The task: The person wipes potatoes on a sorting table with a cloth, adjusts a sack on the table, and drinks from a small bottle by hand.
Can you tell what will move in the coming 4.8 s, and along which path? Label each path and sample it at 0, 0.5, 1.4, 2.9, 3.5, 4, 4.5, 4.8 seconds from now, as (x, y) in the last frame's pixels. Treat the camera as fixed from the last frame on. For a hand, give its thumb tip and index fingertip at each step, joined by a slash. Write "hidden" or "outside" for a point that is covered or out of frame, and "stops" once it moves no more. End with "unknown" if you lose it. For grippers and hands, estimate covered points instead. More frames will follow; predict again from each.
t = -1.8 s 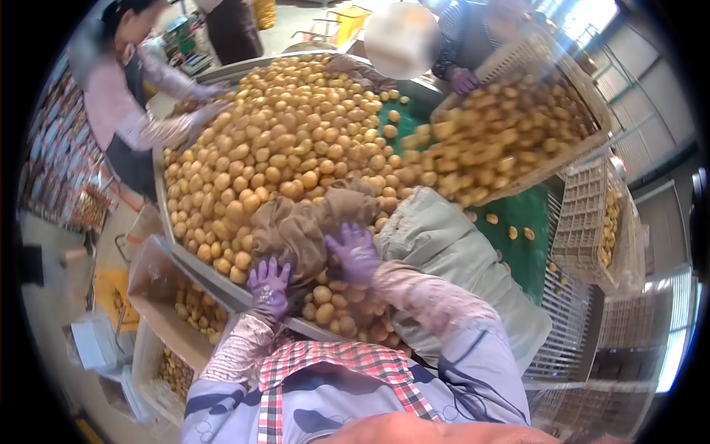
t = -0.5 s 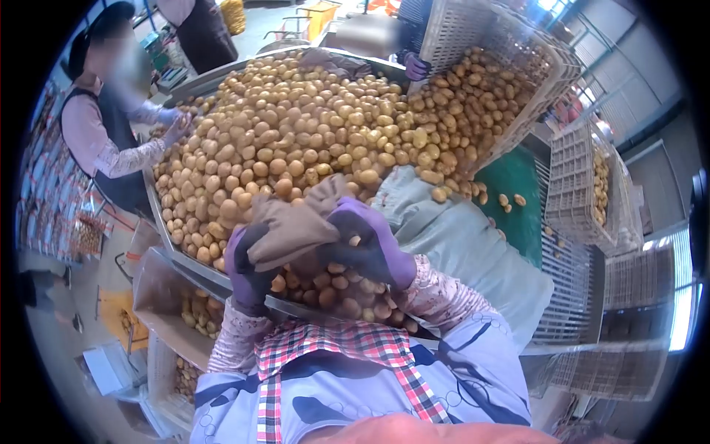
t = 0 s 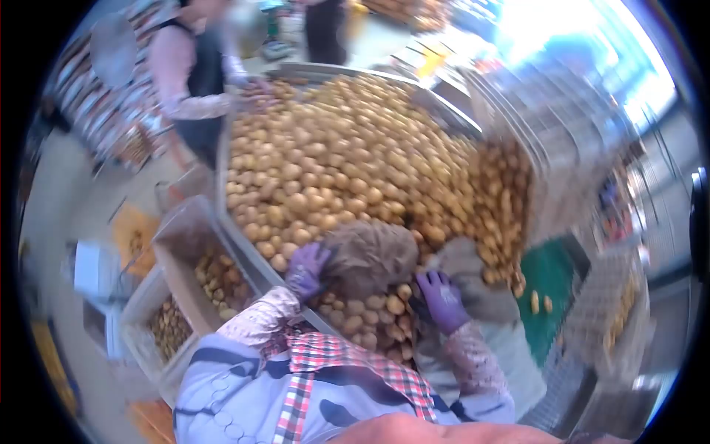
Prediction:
brown cloth: (368, 255) (349, 252) (348, 251) (314, 141) (309, 123) (314, 121) (321, 162) (323, 187)
pale grey-green sack: (483, 327) (491, 344) stops
left hand: (333, 281)/(329, 250) (315, 270)/(322, 247) (311, 272)/(321, 242) (271, 129)/(263, 113) (298, 117)/(291, 106) (296, 129)/(297, 120) (311, 178)/(313, 168) (290, 186)/(291, 177)
right hand: (414, 298)/(418, 276) (382, 253)/(383, 248) (382, 248)/(385, 246) (365, 103)/(376, 87) (319, 119)/(329, 103) (330, 126)/(334, 115) (342, 187)/(347, 168) (367, 198)/(375, 185)

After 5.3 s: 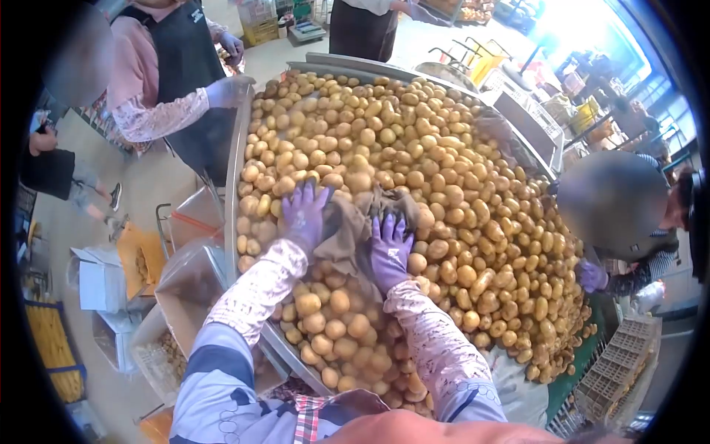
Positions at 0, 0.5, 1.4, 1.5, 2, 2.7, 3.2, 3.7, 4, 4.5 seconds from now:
brown cloth: (353, 228) (362, 213) (434, 353) (441, 363) (417, 310) (424, 360) (410, 360) (431, 372) stops
left hand: (322, 212)/(324, 188) (330, 204)/(333, 192) (364, 386)/(376, 364) (372, 390)/(376, 365) (377, 360)/(391, 340) (358, 387)/(372, 372) (251, 381)/(304, 358) (330, 330)/(347, 323) (333, 338)/(356, 324) (387, 391)/(409, 378)
right hand: (364, 241)/(374, 215) (367, 231)/(377, 222) (503, 408)/(503, 397) (514, 425)/(516, 409) (432, 335)/(449, 313) (461, 414)/(476, 397) (403, 404)/(419, 374) (329, 412)/(317, 389) (344, 419)/(339, 395) (391, 356)/(388, 350)

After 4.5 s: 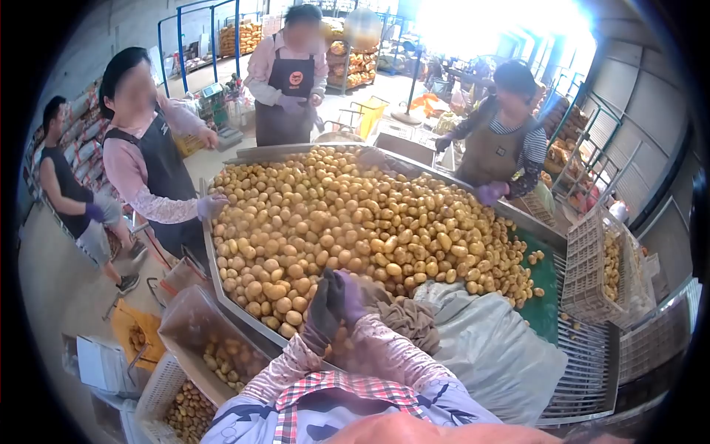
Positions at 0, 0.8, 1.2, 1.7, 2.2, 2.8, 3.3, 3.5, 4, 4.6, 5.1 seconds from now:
small bottle: hidden (241, 232) (234, 232) (239, 239) (263, 264) (286, 271) (302, 284) (311, 286) (305, 294) (310, 287) (325, 293)
purple and black glove: (326, 305) (404, 255) (411, 299) (370, 304) (363, 342) (339, 335) (339, 347) (345, 347) (342, 347) (343, 341) (360, 345)
left hand: (328, 288)/(340, 278) (312, 313)/(325, 303) (247, 240)/(234, 227) (253, 247)/(248, 239) (287, 276)/(270, 273) (303, 283)/(301, 274) (316, 291)/(320, 272) (324, 296)/(323, 273) (315, 292)/(305, 286) (302, 285)/(297, 287) (319, 286)/(307, 290)
right hand: (326, 274)/(328, 282) (408, 225)/(404, 232) (434, 246)/(425, 260) (395, 263)/(392, 282) (357, 326)/(364, 332) (321, 313)/(318, 286) (316, 296)/(306, 292) (326, 294)/(319, 299) (315, 304)/(312, 306) (323, 341)/(314, 299) (327, 342)/(317, 305)

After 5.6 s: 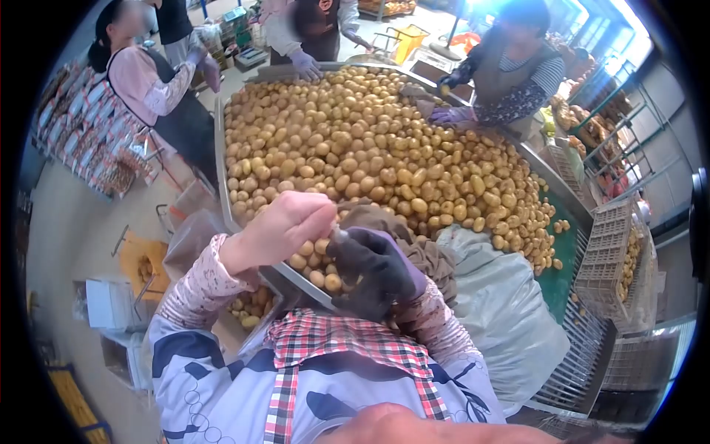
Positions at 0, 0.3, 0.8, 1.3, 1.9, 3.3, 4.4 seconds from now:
small bottle: (338, 234) (331, 236) (334, 228) (343, 218) hidden (361, 240) hidden
left hand: (333, 212)/(321, 230) (331, 220)/(320, 226) (337, 216)/(320, 220) (350, 212)/(333, 210) (351, 250)/(342, 240) (354, 237)/(355, 221) (395, 364)/(411, 359)
right hand: (344, 296)/(332, 243) (338, 288)/(327, 241) (335, 267)/(327, 239) (344, 229)/(327, 234) (345, 282)/(331, 263) (359, 274)/(346, 229) (434, 371)/(401, 332)

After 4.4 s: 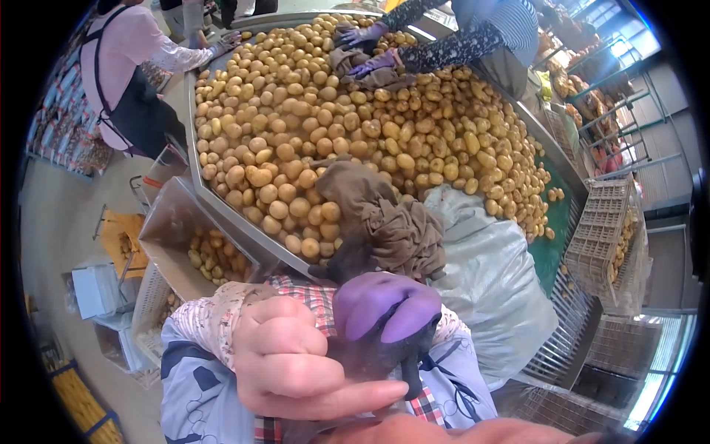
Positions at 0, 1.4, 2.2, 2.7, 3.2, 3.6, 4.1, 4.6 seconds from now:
small bottle: hidden hidden hidden (331, 399) (318, 395) (294, 373) (274, 305) (249, 269)
left hand: (368, 386)/(386, 388) (370, 379)/(396, 387) (365, 369)/(379, 370) (324, 403)/(358, 381) (307, 394)/(323, 392) (294, 367)/(299, 374) (242, 304)/(299, 302) (256, 248)/(252, 272)
right hand: (415, 394)/(374, 357) (415, 359)/(394, 353) (406, 380)/(406, 364) (418, 279)/(402, 246) (396, 268)/(381, 241) (386, 262)/(370, 240) (368, 221)/(353, 220) (347, 200)/(339, 189)

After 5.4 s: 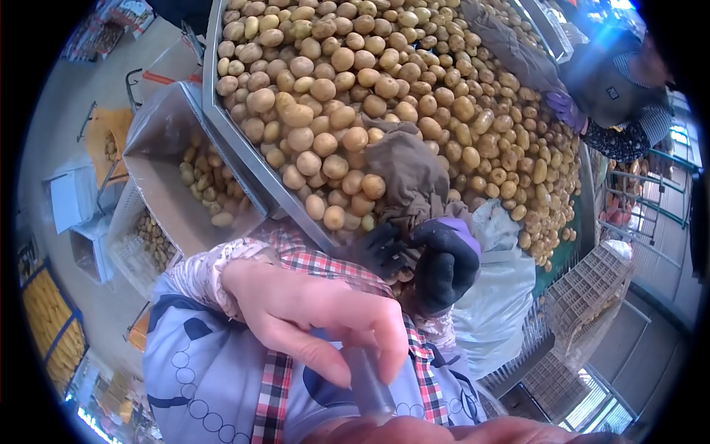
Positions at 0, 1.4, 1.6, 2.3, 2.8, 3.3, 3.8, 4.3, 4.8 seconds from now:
small bottle: (369, 383) (366, 409) (364, 414) (380, 417) (387, 421) (375, 426) (346, 368) (200, 359) (163, 414)
left hand: (336, 393)/(396, 376) (409, 388)/(339, 370) (409, 396)/(338, 375) (402, 423)/(372, 414) (403, 429)/(368, 410) (399, 436)/(358, 415) (379, 359)/(325, 354) (182, 340)/(207, 360) (152, 410)/(168, 410)
right hand: (413, 267)/(423, 240) (439, 275)/(422, 248) (437, 272)/(421, 246) (437, 275)/(418, 251) (435, 264)/(426, 240) (435, 265)/(421, 241) (445, 268)/(428, 243) (334, 300)/(323, 280) (254, 295)/(253, 290)

